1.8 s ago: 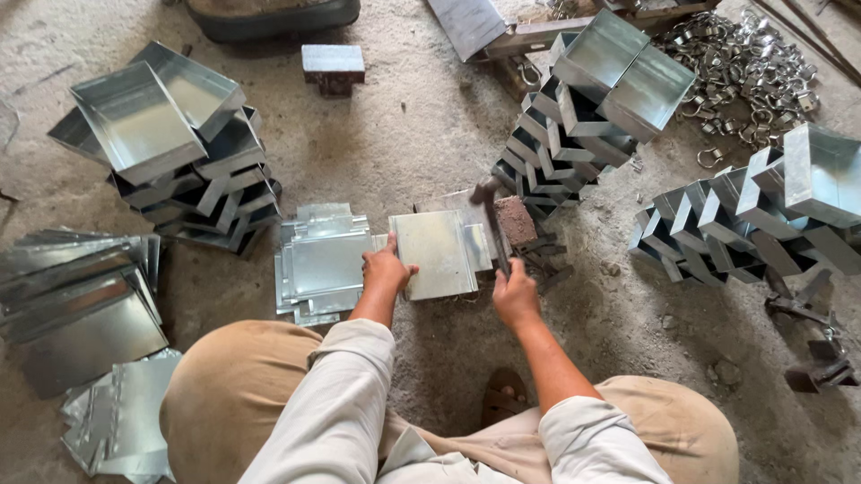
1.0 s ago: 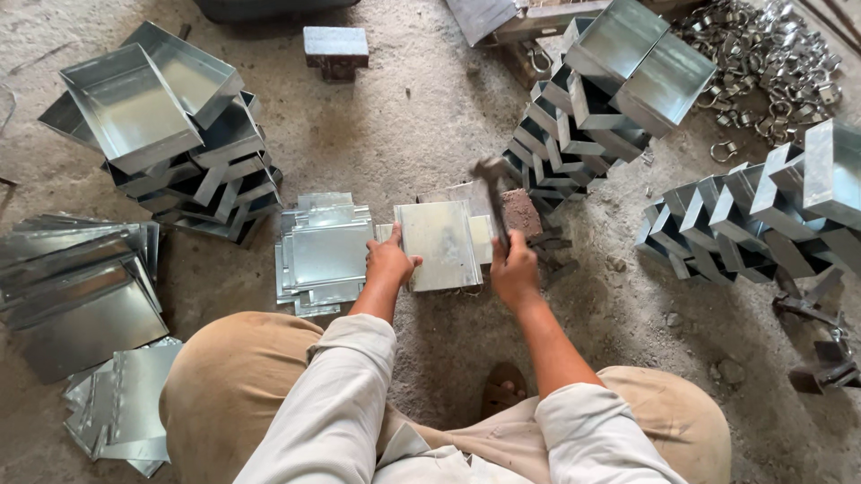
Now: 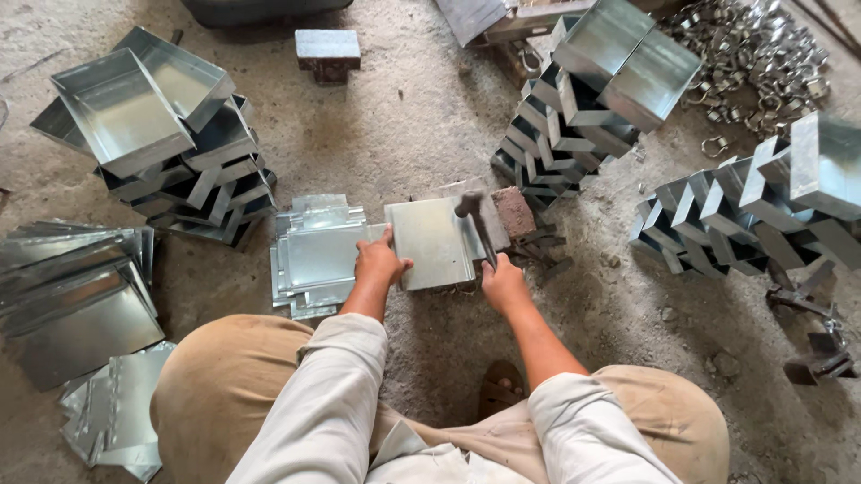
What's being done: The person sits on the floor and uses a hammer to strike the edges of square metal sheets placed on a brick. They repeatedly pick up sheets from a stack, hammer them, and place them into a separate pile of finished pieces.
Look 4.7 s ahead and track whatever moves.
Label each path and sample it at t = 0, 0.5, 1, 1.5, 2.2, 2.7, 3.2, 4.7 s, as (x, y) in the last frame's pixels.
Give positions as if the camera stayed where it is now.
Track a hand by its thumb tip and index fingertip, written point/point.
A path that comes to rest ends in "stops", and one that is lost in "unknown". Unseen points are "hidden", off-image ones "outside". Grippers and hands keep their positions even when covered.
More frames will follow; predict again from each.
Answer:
ball-peen hammer: (482, 231) (496, 215) (533, 210) (554, 187) (514, 212) (589, 174) (508, 172) (477, 236)
right hand: (489, 262)/(501, 260) (489, 250)/(501, 251) (506, 236)/(508, 241) (518, 225)/(522, 225) (498, 242)/(504, 244) (548, 208)/(538, 209) (503, 211)/(504, 230) (480, 257)/(494, 266)

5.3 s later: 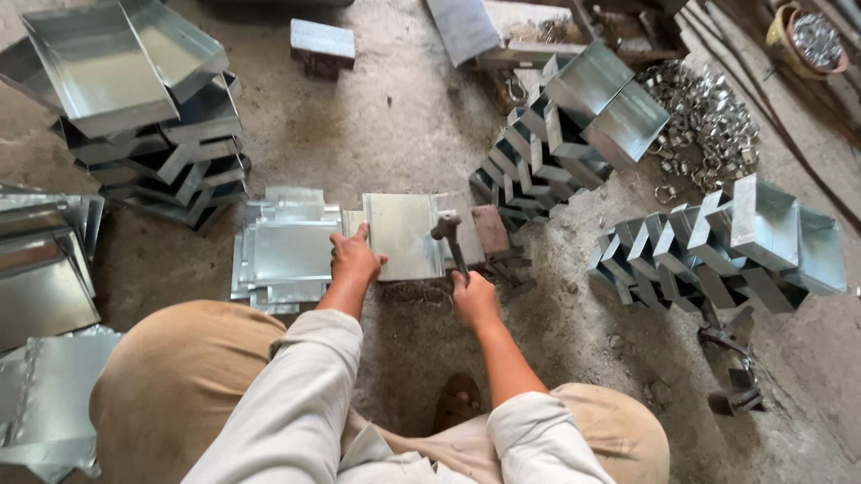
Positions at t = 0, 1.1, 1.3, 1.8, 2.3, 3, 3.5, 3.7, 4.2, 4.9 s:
ball-peen hammer: (455, 249) (468, 242) (477, 223) (459, 247) (453, 261) (469, 239) (450, 256) (501, 213) (471, 241) (521, 221)
left hand: (386, 259)/(363, 222) (385, 254)/(359, 221) (384, 254)/(362, 221) (384, 253)/(360, 219) (381, 251)/(358, 221) (378, 246)/(355, 216) (377, 245)/(353, 217) (380, 244)/(356, 216) (379, 242)/(356, 216) (366, 219)/(351, 224)
right hand: (457, 268)/(465, 275) (458, 267)/(471, 278) (472, 251)/(482, 269) (457, 273)/(467, 277) (460, 282)/(472, 290) (467, 270)/(474, 280) (458, 286)/(463, 289) (486, 250)/(487, 263) (470, 274)/(479, 281) (506, 259)/(510, 273)

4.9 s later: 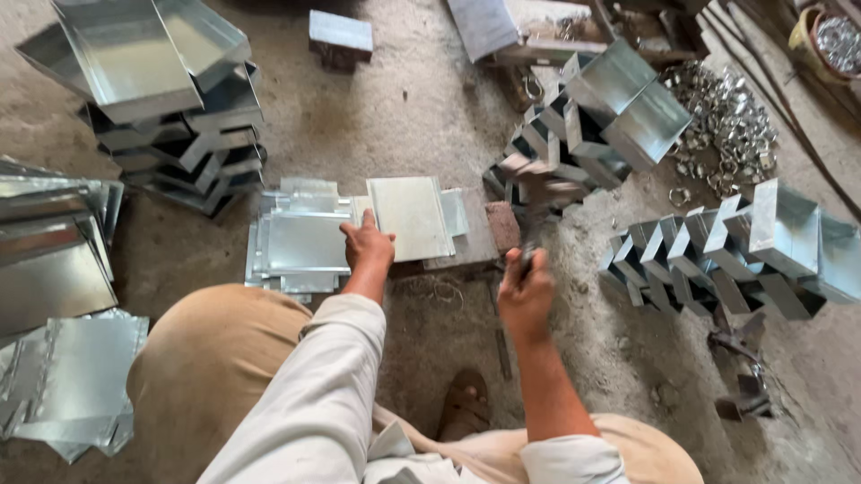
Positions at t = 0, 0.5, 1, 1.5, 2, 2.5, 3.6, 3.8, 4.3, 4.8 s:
ball-peen hammer: (533, 219) (483, 243) (477, 262) (481, 262) (478, 265) (535, 243) (547, 232) (460, 240) (457, 233) (457, 240)
left hand: (377, 213)/(362, 217) (393, 231)/(372, 206) (392, 232)/(372, 207) (391, 232)/(370, 209) (391, 234)/(370, 210) (393, 239)/(374, 215) (390, 247)/(374, 218) stops
right hand: (516, 257)/(520, 271) (485, 274)/(494, 280) (483, 293)/(489, 294) (484, 293)/(495, 294) (484, 297)/(492, 290) (506, 250)/(506, 251) (520, 237)/(517, 239) (460, 260)/(470, 262) (456, 251)/(469, 252) (456, 260)/(469, 261)

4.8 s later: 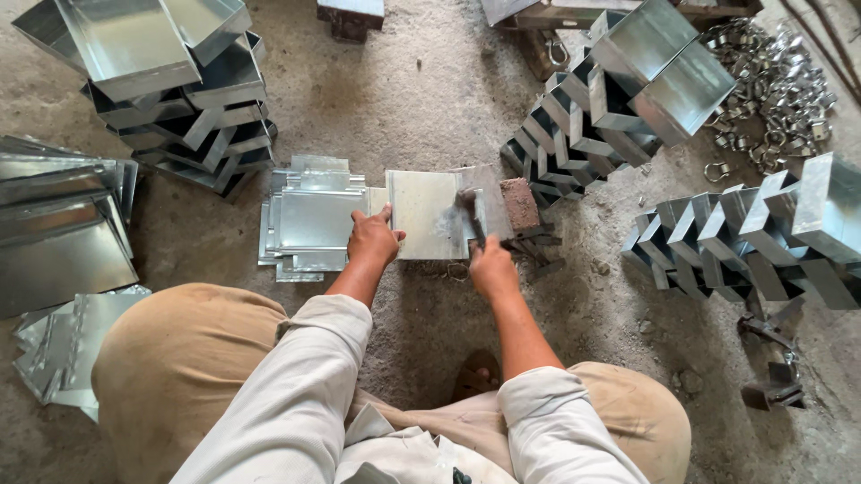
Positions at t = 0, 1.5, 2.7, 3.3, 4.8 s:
ball-peen hammer: (475, 222) (481, 182) (630, 196) (573, 225) (570, 231)
notched square metal sheet: (426, 215) (424, 222) (470, 174) (438, 212) (425, 197)
left hand: (402, 234)/(388, 205) (398, 243)/(384, 212) (430, 184)/(431, 177) (393, 223)/(368, 198) (398, 206)/(356, 195)
right hand: (474, 242)/(488, 243) (475, 209)/(485, 191) (618, 217)/(605, 215) (560, 236)/(556, 246) (529, 232)/(529, 236)

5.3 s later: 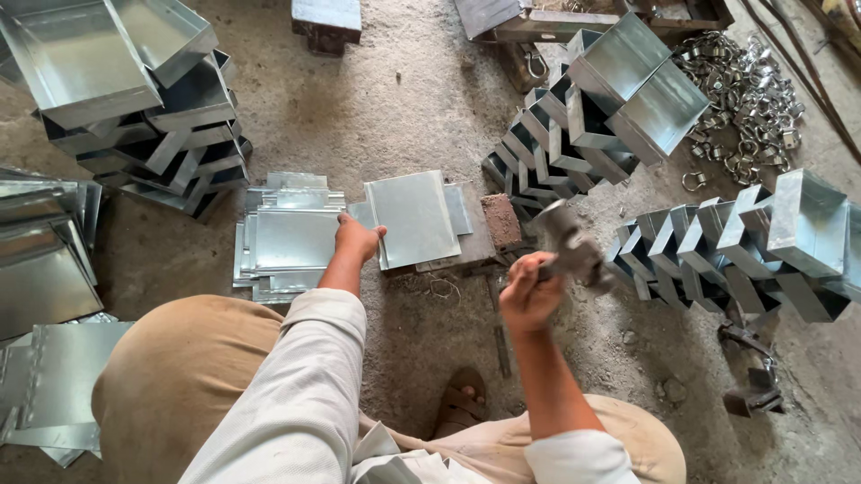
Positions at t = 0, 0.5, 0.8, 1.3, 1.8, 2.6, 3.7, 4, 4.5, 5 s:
ball-peen hammer: (557, 263) (553, 263) (510, 234) (510, 229) (492, 235) (484, 255) (477, 260) (569, 233) (562, 225) (543, 216)
notched square metal sheet: (412, 221) (413, 221) (411, 222) (414, 230) (413, 231) stops
left hand: (384, 229)/(342, 218) (384, 230)/(342, 219) (379, 233)/(338, 189) (380, 240)/(371, 203) (381, 242)/(371, 208) (385, 249)/(376, 215) (399, 258)/(376, 214) (398, 260)/(380, 219) (393, 263)/(378, 222) (390, 265)/(376, 223)
right hand: (516, 259)/(515, 263) (523, 259)/(523, 262) (499, 261)/(505, 267) (495, 262)/(500, 265) (488, 260)/(492, 263) (488, 279)/(498, 275) (491, 278)/(505, 265) (537, 252)/(544, 250) (534, 250)/(541, 252) (520, 254)/(530, 249)

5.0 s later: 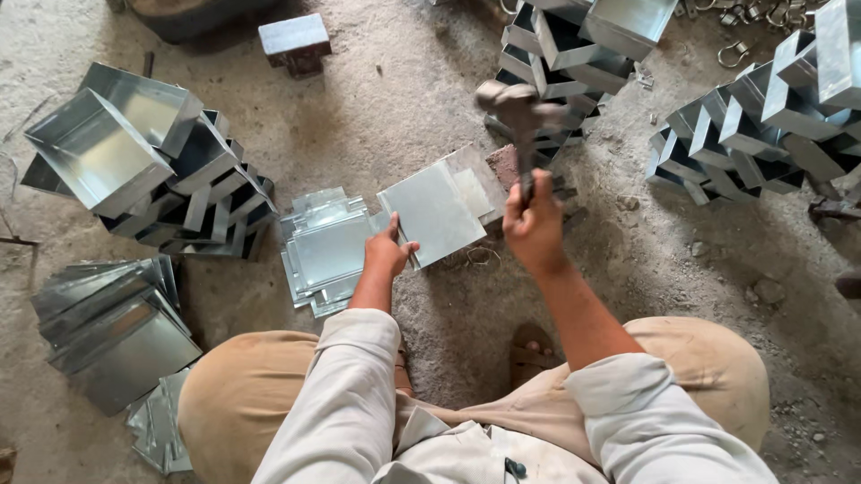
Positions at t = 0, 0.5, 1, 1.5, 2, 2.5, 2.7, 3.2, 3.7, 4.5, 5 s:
ball-peen hammer: (525, 148) (514, 145) (503, 146) (476, 194) (483, 188) (478, 186) (486, 153) (473, 157) (462, 186) (498, 187) (613, 177)
notched square metal sheet: (432, 214) (431, 219) (433, 220) (432, 221) (436, 223) (435, 223) (435, 224) (434, 226) (418, 228) (389, 170) (435, 196)
left hand: (417, 248)/(392, 214) (417, 252)/(393, 216) (418, 253)/(394, 218) (418, 255)/(394, 219) (419, 259)/(397, 221) (418, 261)/(397, 221) (418, 264)/(398, 223) (417, 267)/(398, 225) (395, 264)/(360, 225) (401, 174)/(394, 180) (442, 226)/(414, 189)
right hand: (516, 194)/(524, 186) (514, 194)/(523, 184) (504, 193)/(512, 187) (479, 200)/(487, 192) (485, 204)/(496, 198) (482, 206)/(491, 197) (484, 187)/(493, 181) (478, 189)/(486, 180) (477, 217)/(484, 206) (494, 210)/(491, 203) (592, 173)/(585, 185)

